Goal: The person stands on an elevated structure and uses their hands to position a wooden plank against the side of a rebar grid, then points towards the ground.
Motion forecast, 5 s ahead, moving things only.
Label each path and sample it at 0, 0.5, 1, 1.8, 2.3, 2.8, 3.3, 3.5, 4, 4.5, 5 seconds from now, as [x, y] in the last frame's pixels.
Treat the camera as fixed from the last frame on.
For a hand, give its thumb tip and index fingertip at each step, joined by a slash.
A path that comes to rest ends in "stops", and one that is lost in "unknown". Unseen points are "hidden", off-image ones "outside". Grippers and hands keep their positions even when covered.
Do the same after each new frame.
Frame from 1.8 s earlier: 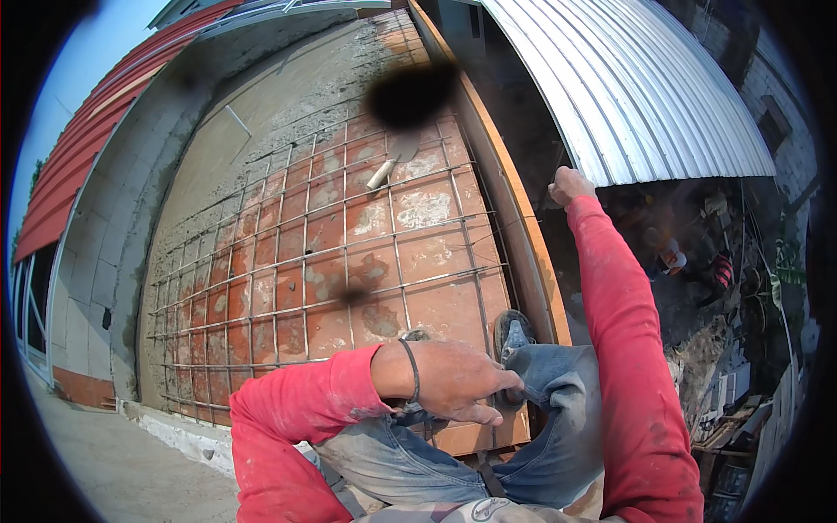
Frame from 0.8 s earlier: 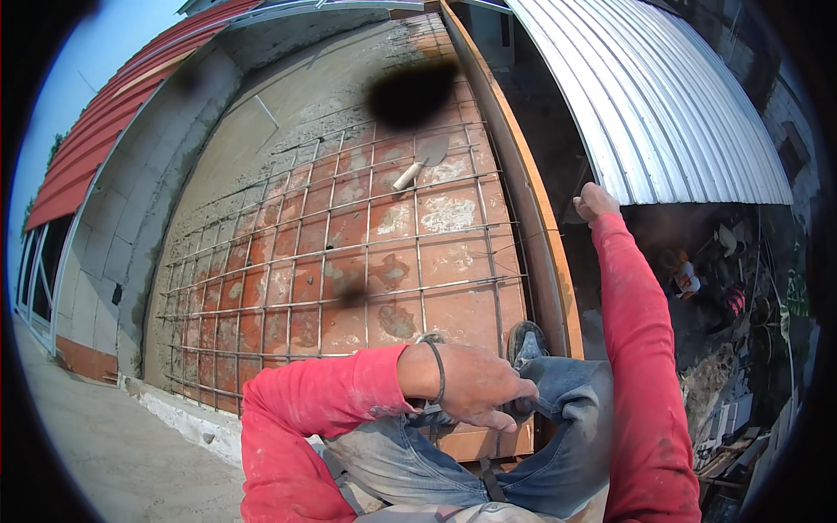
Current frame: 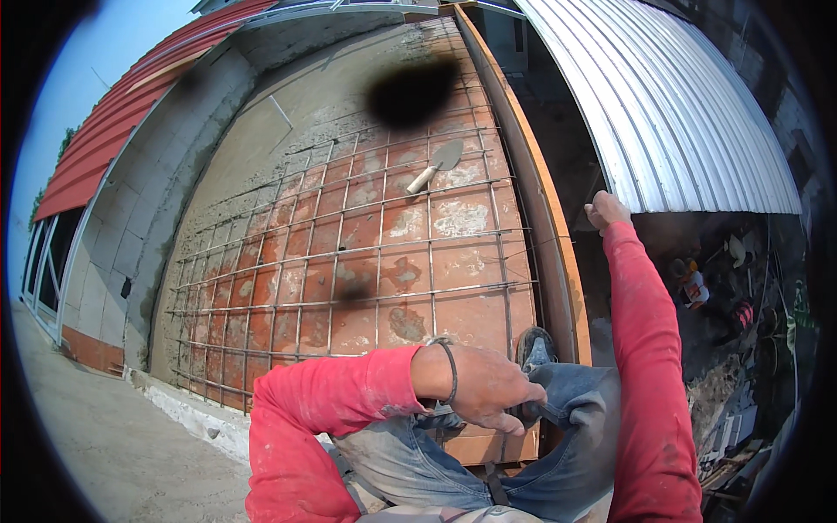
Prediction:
left hand: [515, 429]/[534, 398] [515, 429]/[534, 397] [606, 416]/[641, 362] outside/[664, 478] outside/[666, 489] outside/[660, 492] outside/[653, 474] [546, 516]/[626, 461] [597, 408]/[581, 388] [534, 433]/[534, 416] [540, 428]/[522, 402]
right hand: [589, 203]/[601, 211] [588, 203]/[601, 209] [590, 201]/[603, 209] [593, 204]/[603, 217] [594, 205]/[604, 217] [592, 205]/[603, 216] [593, 205]/[605, 217] [593, 205]/[605, 217] [586, 193]/[593, 207] [590, 224]/[598, 230] [601, 220]/[605, 228]

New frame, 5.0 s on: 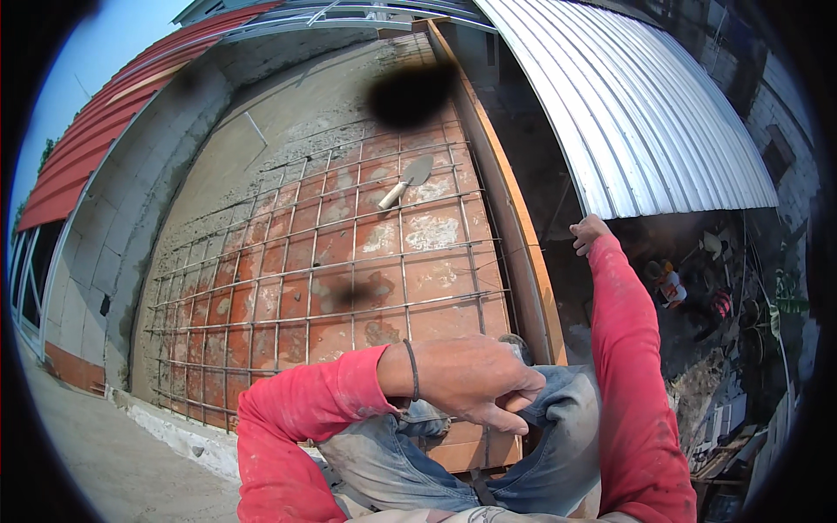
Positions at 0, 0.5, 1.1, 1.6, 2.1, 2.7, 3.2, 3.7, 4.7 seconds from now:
left hand: [519, 426]/[498, 402] [501, 431]/[494, 412] [501, 427]/[501, 400] [496, 427]/[512, 387] [497, 427]/[514, 388] unknown

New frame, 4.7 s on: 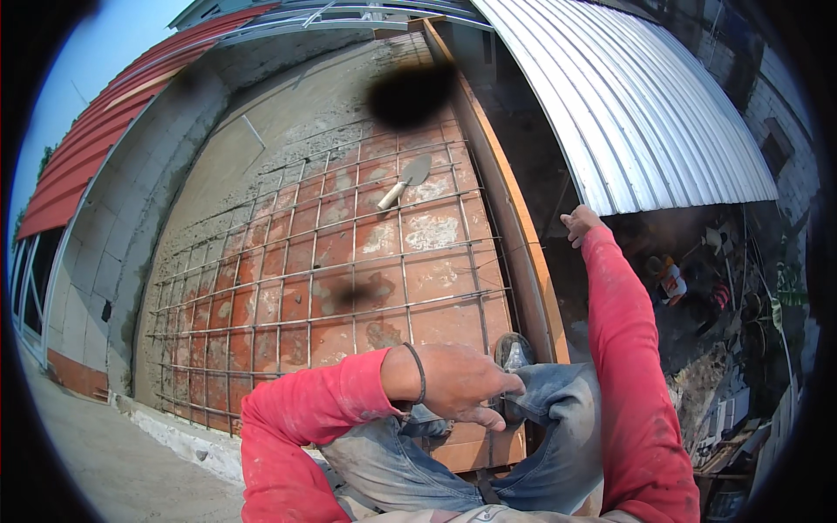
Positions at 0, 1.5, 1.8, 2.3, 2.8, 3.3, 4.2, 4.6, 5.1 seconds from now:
right hand: [563, 216]/[571, 229] [563, 213]/[573, 225] [570, 215]/[580, 217] [577, 222]/[579, 218] [579, 214]/[581, 214] [579, 211]/[582, 208] [584, 211]/[587, 206] [579, 219]/[582, 212] [582, 215]/[584, 212]

